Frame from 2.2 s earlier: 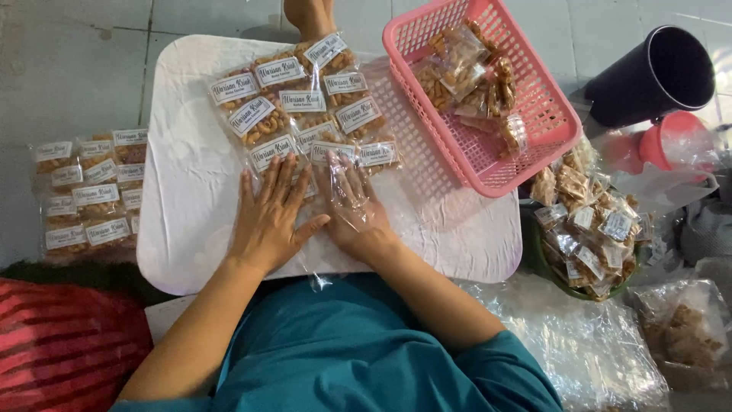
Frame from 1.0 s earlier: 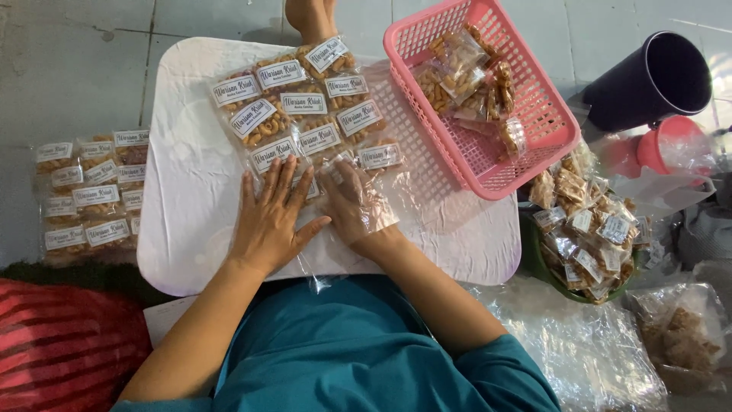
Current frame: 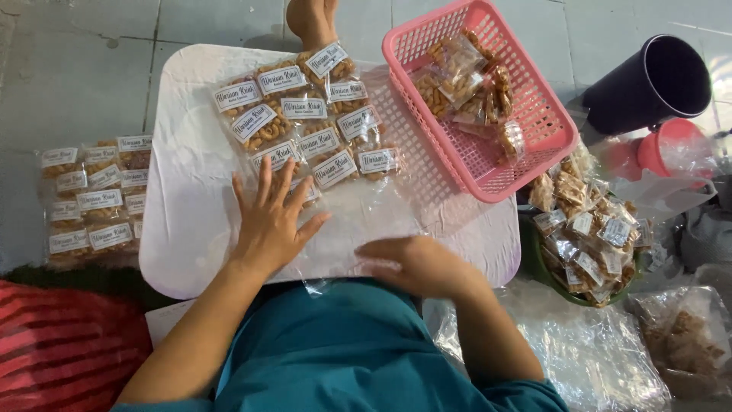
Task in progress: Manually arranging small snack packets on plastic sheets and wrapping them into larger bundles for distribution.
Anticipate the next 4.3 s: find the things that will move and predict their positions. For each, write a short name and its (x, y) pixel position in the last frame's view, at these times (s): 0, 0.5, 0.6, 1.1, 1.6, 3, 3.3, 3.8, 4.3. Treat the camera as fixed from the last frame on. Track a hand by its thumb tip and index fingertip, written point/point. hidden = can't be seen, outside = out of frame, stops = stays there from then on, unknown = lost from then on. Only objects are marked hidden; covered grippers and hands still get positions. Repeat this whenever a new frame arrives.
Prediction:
clear bag of labelled snack packets: (309, 129) (302, 125) (304, 125) (312, 133) (313, 125) (313, 139) (312, 136) (314, 140) (315, 144)
left hand: (328, 217)/(309, 179) (355, 207)/(348, 165) (350, 209)/(346, 166) (326, 126)/(305, 89) (344, 194)/(342, 151) (348, 247)/(358, 210) (328, 262)/(337, 225) (323, 267)/(324, 229) (289, 220)/(292, 203)
right hand: (371, 273)/(360, 255) (358, 176)/(363, 139) (357, 184)/(364, 142) (326, 130)/(346, 88) (363, 179)/(368, 129) (369, 238)/(359, 203) (385, 238)/(378, 215) (382, 235)/(379, 218) (366, 231)/(364, 223)

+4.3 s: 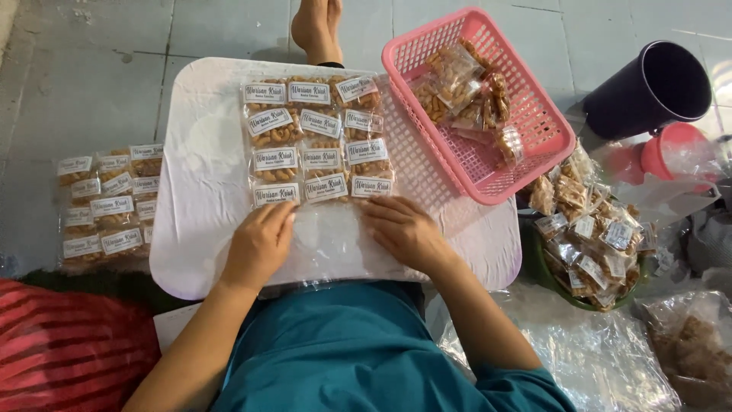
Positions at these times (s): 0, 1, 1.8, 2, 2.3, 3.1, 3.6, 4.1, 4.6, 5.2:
left hand: (293, 217)/(296, 201) (264, 221)/(249, 217) (259, 210)/(253, 209) (257, 206)/(249, 205) (257, 200)/(244, 198) (256, 200)/(243, 172) (255, 204)/(240, 178) (253, 193)/(246, 171) (256, 203)/(249, 182) (253, 207)/(249, 190)
right hand: (368, 228)/(366, 220) (390, 208)/(400, 200) (393, 195)/(405, 191) (399, 195)/(404, 176) (398, 201)/(402, 180) (394, 191)/(405, 166) (391, 190)/(400, 167) (394, 190)/(383, 184) (414, 176)/(399, 184) (390, 180)/(400, 153)

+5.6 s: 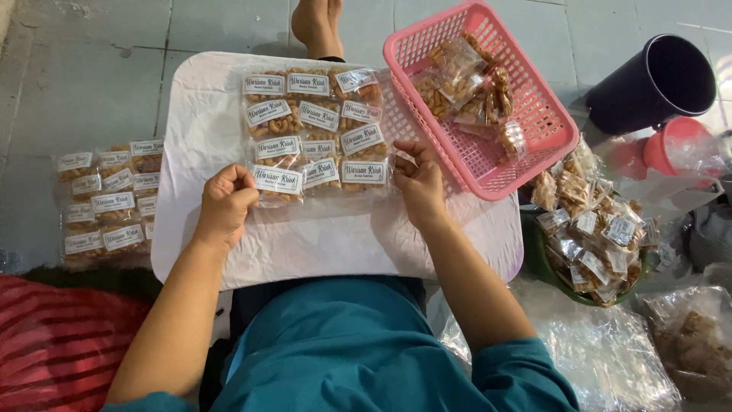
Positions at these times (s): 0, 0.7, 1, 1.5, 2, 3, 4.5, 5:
clear bag of labelled snack packets: (316, 132) (312, 134) (313, 130) (314, 132) (312, 134) (316, 140) (79, 139) (111, 205)
left hand: (257, 202)/(256, 189) (264, 162)/(254, 136) (314, 170)/(311, 145) (315, 175)/(312, 146) (313, 179)/(308, 150) (313, 217)/(321, 211) (84, 173)/(92, 173) (119, 234)/(125, 229)
right hand: (390, 181)/(398, 145) (386, 163)/(379, 143) (315, 203)/(325, 155) (315, 202)/(323, 158) (312, 127)/(327, 90) (343, 202)/(331, 195) (344, 223)/(335, 201) (369, 226)/(364, 207)

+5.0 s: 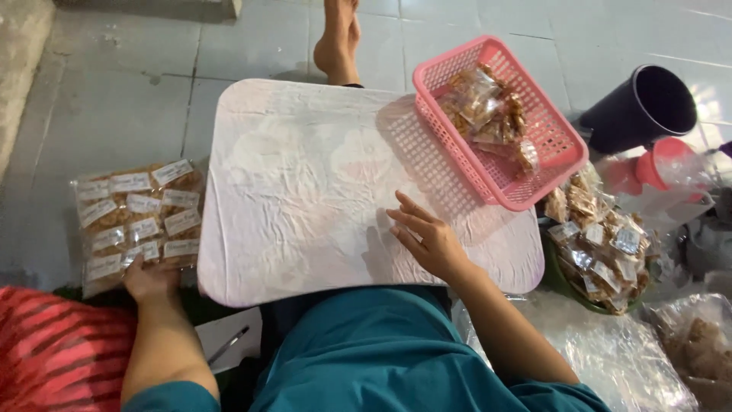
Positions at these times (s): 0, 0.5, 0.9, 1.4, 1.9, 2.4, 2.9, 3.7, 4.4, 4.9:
clear bag of labelled snack packets: (141, 223) (141, 224) (138, 228) (153, 215) stops
empty clear plastic bag: (589, 357) (589, 357) (589, 357) (589, 357) (595, 359) (594, 362) (601, 355) (428, 161) (314, 198) (303, 199)
left hand: (139, 254)/(144, 250) (138, 262)/(136, 265) (190, 245)/(134, 257) (113, 216)/(78, 212) (136, 202)/(118, 184) (161, 197)/(145, 181) (178, 190)/(169, 178) (303, 212)/(304, 203) (244, 226)/(228, 196) (240, 232)/(228, 198)
right hand: (395, 232)/(389, 215) (398, 235)/(391, 219) (407, 252)/(399, 233) (518, 322)/(538, 308) (512, 333)/(521, 331) (528, 335)/(533, 337) (579, 331)/(579, 326) (431, 222)/(443, 186) (553, 204)/(573, 190) (589, 228)/(625, 228)

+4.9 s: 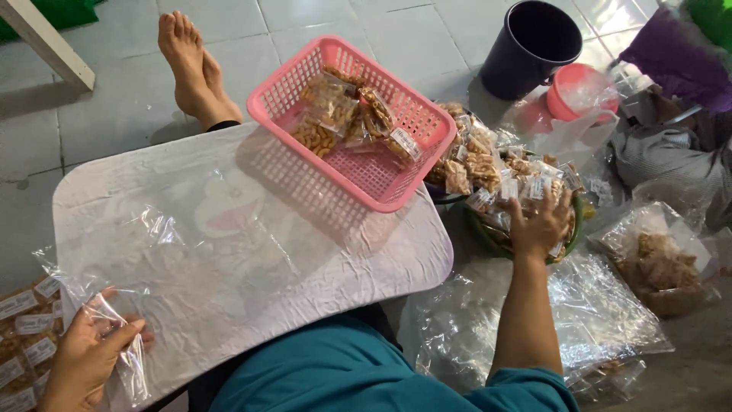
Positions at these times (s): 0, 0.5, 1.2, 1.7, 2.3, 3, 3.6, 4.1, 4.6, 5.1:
empty clear plastic bag: (194, 269) (196, 272) (192, 268) (193, 266) (212, 267) (200, 264) stops
handful of small snack packets: (463, 154) (463, 154) (464, 144) (474, 141) (339, 130) (342, 154) stops
left hand: (135, 326)/(115, 293) (145, 328)/(127, 294) (144, 323)/(125, 287) (127, 312)/(87, 270) (191, 253)/(148, 207) (175, 250)/(135, 214) (173, 264)/(132, 231) (167, 258)/(129, 227) (204, 217)/(184, 188) (224, 196)/(214, 167)
right hand: (507, 198)/(541, 187) (434, 196)/(467, 138) (449, 161)/(444, 142) (485, 129)/(487, 127) (338, 148)/(342, 108) (430, 148)/(434, 112) (422, 146)/(426, 121) (423, 138)/(428, 104) (419, 135)/(427, 104) (423, 142)/(431, 121)

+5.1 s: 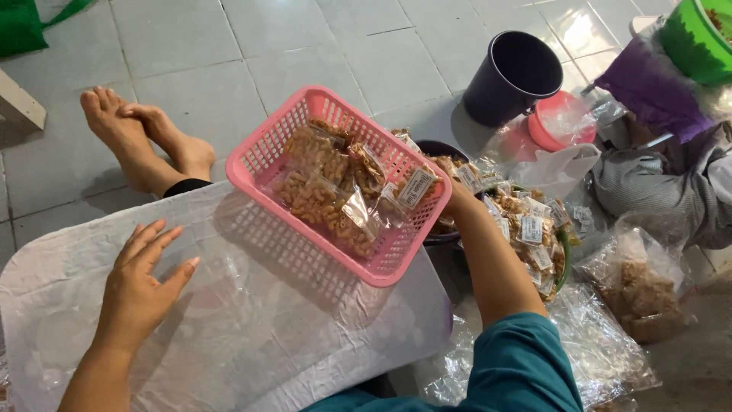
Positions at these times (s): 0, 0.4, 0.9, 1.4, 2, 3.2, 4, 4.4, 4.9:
handful of small snack packets: (452, 177) (453, 172) (474, 163) (436, 134) (338, 196) stops
handful of small snack packets: hidden hidden hidden hidden (461, 186) (453, 172) (358, 169) (326, 180) (326, 180)
left hand: (193, 268)/(180, 234) (286, 265)/(293, 222) (325, 258)/(327, 230) (321, 260)/(324, 228) (326, 256)/(329, 226) (296, 266)/(299, 231) (306, 261)/(303, 218) (305, 255)/(300, 209) (297, 255)/(293, 209)
right hand: (412, 183)/(419, 159) (419, 187)/(424, 171) (456, 177)/(467, 159) (405, 163)/(413, 132) (456, 176)/(492, 148) (445, 173)/(448, 169) (374, 185)/(374, 143) (447, 170)/(459, 137) (423, 181)/(436, 151)

